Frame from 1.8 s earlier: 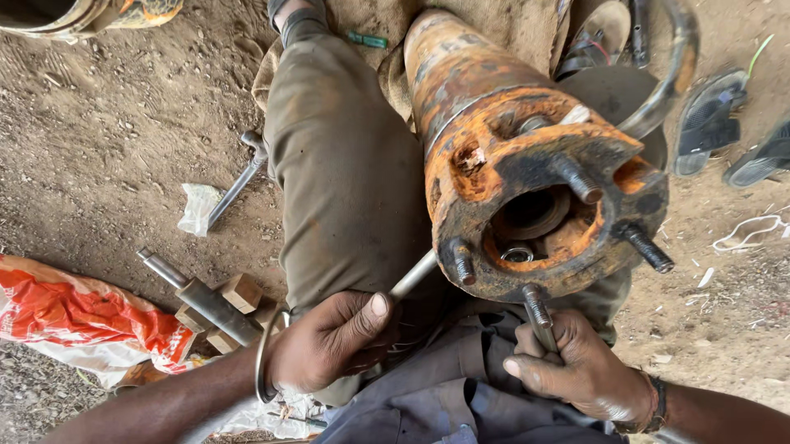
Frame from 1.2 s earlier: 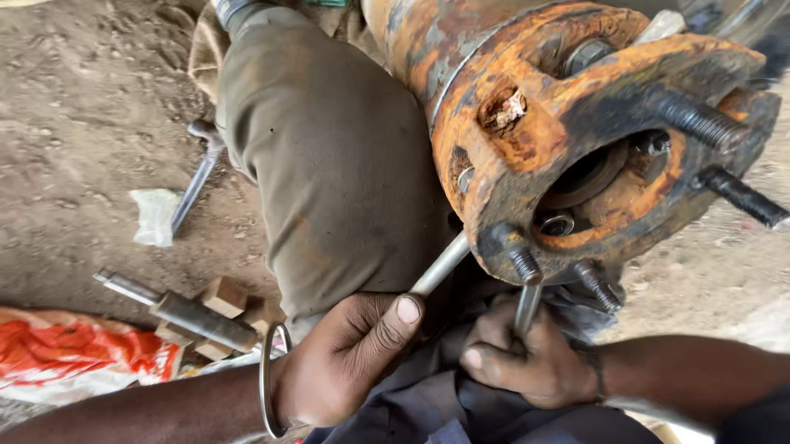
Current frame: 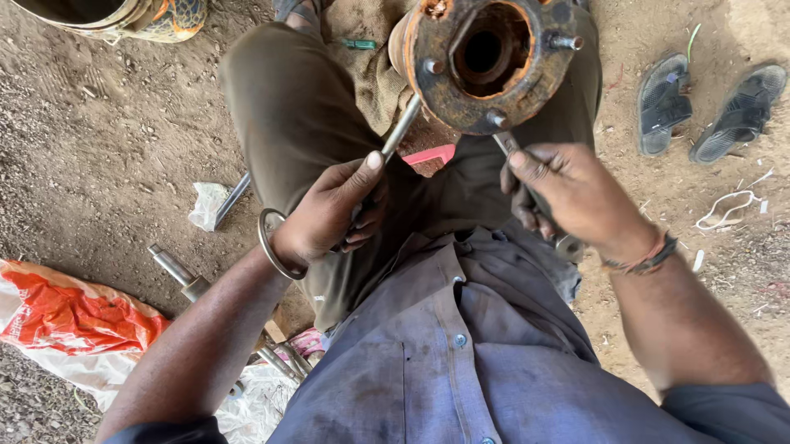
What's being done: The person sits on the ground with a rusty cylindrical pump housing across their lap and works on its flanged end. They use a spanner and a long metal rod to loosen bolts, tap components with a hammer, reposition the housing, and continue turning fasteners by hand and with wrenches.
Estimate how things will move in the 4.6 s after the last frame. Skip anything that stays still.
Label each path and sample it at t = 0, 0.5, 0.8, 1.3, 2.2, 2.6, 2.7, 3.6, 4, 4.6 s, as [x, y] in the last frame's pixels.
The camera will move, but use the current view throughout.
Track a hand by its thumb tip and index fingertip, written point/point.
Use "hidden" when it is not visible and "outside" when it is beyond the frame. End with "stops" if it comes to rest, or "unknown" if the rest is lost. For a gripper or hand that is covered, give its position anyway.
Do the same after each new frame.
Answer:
rusty cylindrical pump housing: [481, 55] [478, 60] [481, 56] [470, 64] [473, 34] [473, 52] [474, 51] [477, 44] stops
long metal rod: [399, 132] [393, 141] [395, 153] [399, 194] [427, 191] [412, 141] [402, 142] [315, 227] [435, 226] [480, 202]
steel combination spanner: [528, 183] [503, 198] [492, 182] [499, 238] [483, 218] [463, 194] [459, 198] [456, 191] [517, 185] [612, 94]
left hand: [374, 159]/[371, 200] [367, 179]/[365, 223] [387, 187]/[350, 227] [408, 222]/[371, 260] [406, 208]/[427, 253] [395, 180]/[399, 218] [393, 182]/[399, 207] [294, 288]/[294, 316] [414, 306]/[409, 324] [495, 258]/[505, 285]
right hand: [520, 158]/[513, 191] [484, 150]/[478, 189] [479, 194]/[493, 232] [458, 278]/[498, 283] [425, 258]/[455, 265] [464, 182]/[449, 201] [470, 168]/[450, 185] [460, 179]/[440, 194] [523, 200]/[516, 210] [608, 109]/[588, 126]

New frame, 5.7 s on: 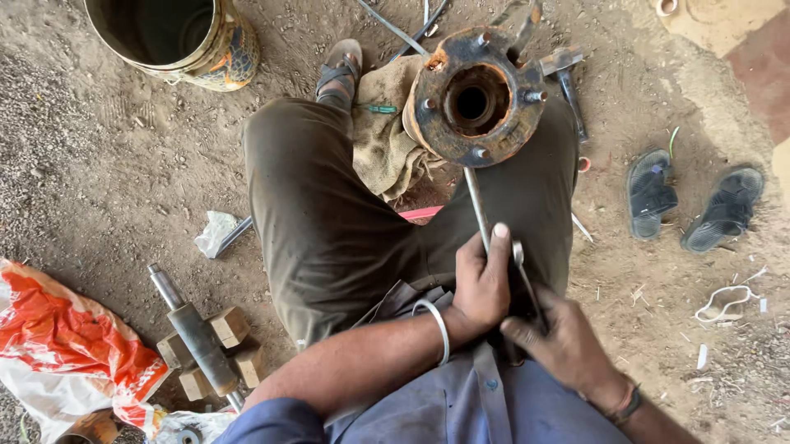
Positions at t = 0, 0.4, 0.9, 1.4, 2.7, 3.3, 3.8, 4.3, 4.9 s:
rusty cylindrical pump housing: [472, 101] [463, 102] [465, 103] [463, 107] [448, 57] [432, 91] [414, 87] [416, 91] [461, 113]
long metal rod: [478, 212] [480, 223] [519, 200] [504, 192] [424, 132] [420, 208] [408, 199] [420, 196] [442, 197]
steel combination spanner: [531, 294] [527, 332] [587, 272] [576, 245] [457, 217] [542, 249] [544, 206] [500, 119] [564, 148]
left hand: [501, 229]/[508, 259] [518, 242]/[515, 276] [542, 216]/[533, 241] [541, 198]/[552, 216] [455, 176]/[442, 147] [443, 245]/[446, 267] [423, 235]/[427, 275] [455, 220]/[444, 267] [477, 223]/[459, 267]
right hand: [506, 315]/[508, 302] [516, 338]/[519, 320] [567, 270]/[569, 265] [548, 241]/[552, 242] [446, 224]/[438, 244] [551, 225]/[504, 232] [548, 215]/[532, 212] [512, 122]/[534, 113] [580, 154]/[616, 174]

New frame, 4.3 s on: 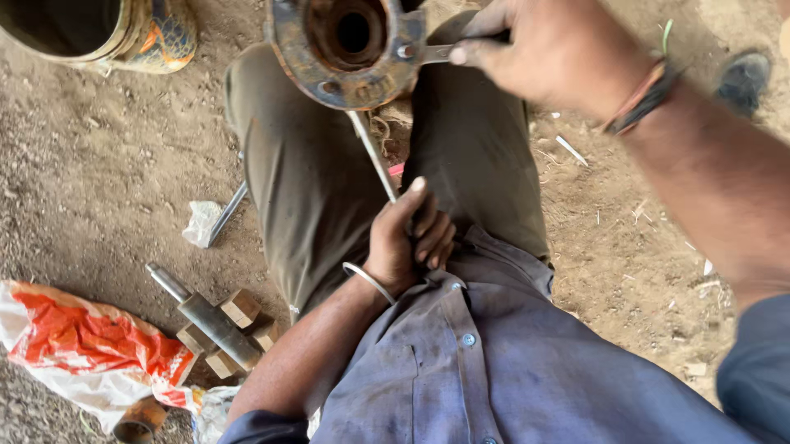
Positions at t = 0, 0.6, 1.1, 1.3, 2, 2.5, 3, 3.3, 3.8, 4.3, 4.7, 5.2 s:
rusty cylindrical pump housing: [349, 37] [408, 51] [441, 94] [450, 93] [441, 72] [399, 42] [432, 55] [453, 73] [478, 70] [420, 15] [392, 26] [426, 37]
long metal rod: [375, 158] [402, 153] [450, 215] [456, 81] [436, 27] [418, 146] outside [456, 31] [487, 25] [415, 152] [405, 135] [415, 147]
steel combination spanner: [451, 53] [532, 73] [610, 129] [618, 135] [534, 146] [468, 155] [584, 116] [619, 158] [546, 162] [464, 165] [468, 146] [564, 102]
left hand: [417, 177]/[413, 228] [442, 176]/[430, 226] [484, 209]/[475, 228] [473, 211]/[478, 219] [418, 178]/[418, 142] [410, 161]/[439, 178] [416, 161]/[445, 200] [433, 178]/[446, 219] [430, 182]/[454, 215] [394, 166]/[418, 172] [391, 151]/[430, 181] [405, 155]/[432, 190]
right hand: [463, 54]/[488, 38] [549, 77]/[591, 93] [614, 106]/[675, 121] [619, 107]/[690, 122] [562, 159]/[556, 217] [484, 150]/[461, 178] [591, 100]/[601, 136] [623, 132]/[660, 167] [663, 158]/[671, 200] [494, 143]/[452, 178] [474, 136]/[461, 168] [571, 91]/[578, 125]

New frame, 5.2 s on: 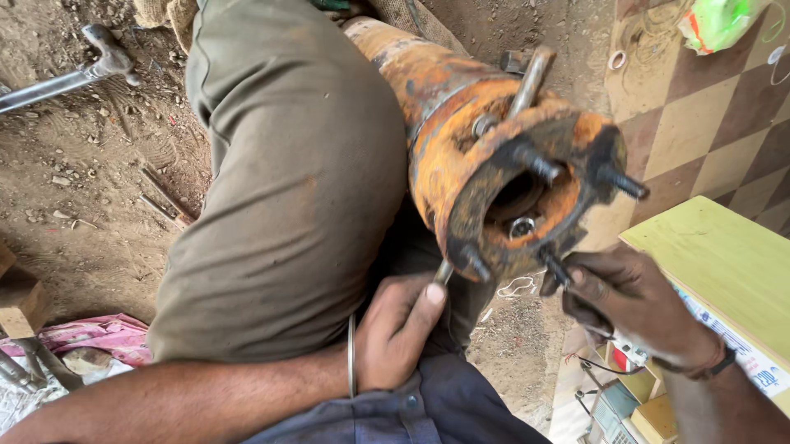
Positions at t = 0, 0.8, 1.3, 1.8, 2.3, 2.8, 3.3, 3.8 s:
rusty cylindrical pump housing: [488, 148] [471, 187] [474, 177] [489, 172] [483, 161] [473, 149] [479, 152] [457, 197]
long metal rod: [443, 271] [529, 226] [543, 198] [560, 163] [548, 144] [425, 257] [405, 228] [396, 267]
steel combination spanner: [555, 277] hidden hidden hidden [512, 336] [488, 295] [481, 289] [436, 324]
left hand: [442, 290]/[436, 317] [446, 345]/[454, 342] [451, 323]/[450, 329] [444, 330]/[429, 346] [436, 319]/[416, 341] [423, 279]/[411, 316] [396, 252]/[396, 289] [391, 264]/[399, 280]
right hand: [571, 281]/[553, 297] [559, 331]/[549, 366] [541, 340]/[512, 369] [536, 329]/[482, 346] [534, 311]/[516, 369] [510, 285]/[485, 334] [480, 286]/[464, 296] [439, 323]/[421, 328]

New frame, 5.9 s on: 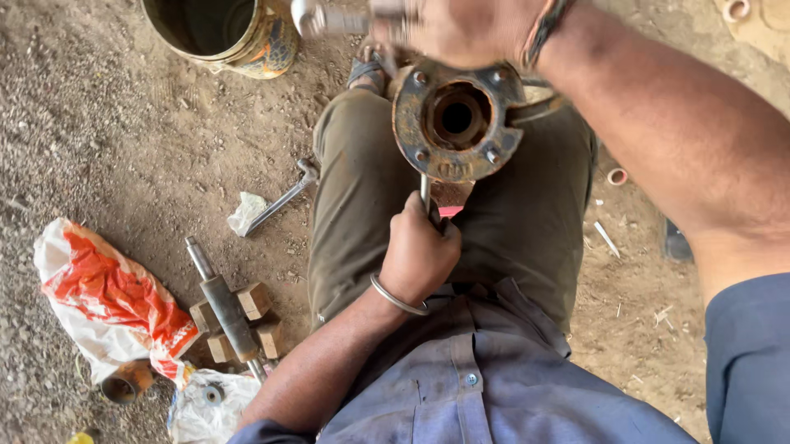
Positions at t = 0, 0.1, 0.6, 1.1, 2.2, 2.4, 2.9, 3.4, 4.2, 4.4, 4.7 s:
rusty cylindrical pump housing: [457, 117] [459, 122] [452, 127] [446, 115] [442, 111] [445, 111] [445, 111] [445, 111] [461, 120] [451, 127] [424, 135]
long metal rod: [426, 191] [426, 193] [391, 166] [379, 93] [352, 57] [298, 62] [291, 210] [376, 214] [413, 195] [410, 196] [401, 193]
steel combination spanner: [358, 22] [370, 29] outside [545, 8] [635, 238] [607, 238] [599, 232] [511, 196] [525, 167] [523, 179] [521, 241]
left hand: [448, 221]/[434, 216] [449, 223]/[434, 218] [386, 186]/[382, 188] [367, 70]/[355, 82] [316, 24]/[296, 37] [270, 56]/[250, 64] [282, 273]/[287, 300] [359, 269]/[350, 288] [407, 231]/[410, 260] [403, 230]/[409, 259] [395, 224]/[403, 252]
right hand: [374, 36]/[392, 30] [378, 40]/[394, 35] [465, 1]/[464, 10] [535, 29]/[518, 47] [641, 228]/[613, 238] [608, 236]/[586, 244] [592, 238]/[577, 225] [514, 198]/[517, 195] [531, 169]/[545, 182] [534, 187]/[539, 185] [551, 250]/[551, 249]

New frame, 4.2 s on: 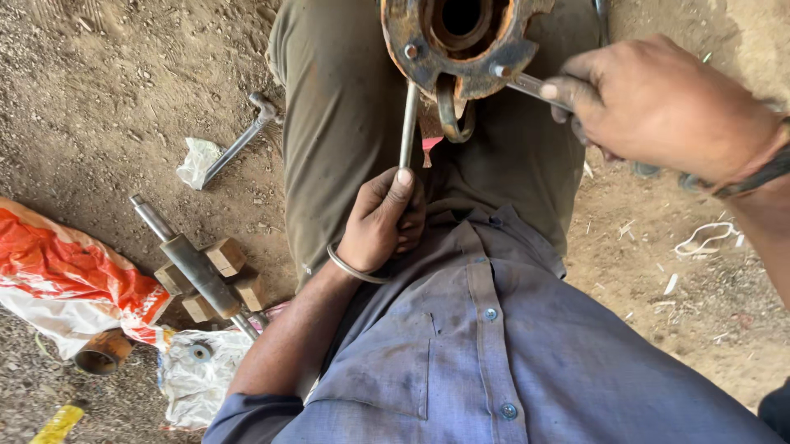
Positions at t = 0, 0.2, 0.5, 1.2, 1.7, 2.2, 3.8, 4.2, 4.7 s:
rusty cylindrical pump housing: [459, 31] [447, 41] [413, 53] [390, 41] [392, 39] [435, 27] [418, 79] [470, 76] [495, 68]
long metal rod: [407, 130] [404, 131] [394, 128] [388, 130] [389, 134] [394, 141] hidden [419, 197] [448, 217]
steel combination spanner: [537, 88] [535, 103] [524, 173] [459, 189] [506, 123] [527, 101] [489, 239] [601, 235] [648, 236]
left hand: [404, 173]/[409, 205] [400, 173]/[407, 204] [392, 166]/[401, 197] [384, 161]/[397, 196] [385, 162]/[400, 198] [399, 178]/[413, 214] [369, 225]/[373, 268] [413, 197]/[430, 236] [435, 224]/[437, 260]
right hand: [546, 90]/[559, 105] [549, 111]/[551, 109] [558, 181]/[554, 180] [490, 199]/[495, 195] [513, 140]/[506, 138] [550, 120]/[558, 125] [517, 241]/[520, 271] [584, 265]/[616, 265] [627, 281]/[617, 261]

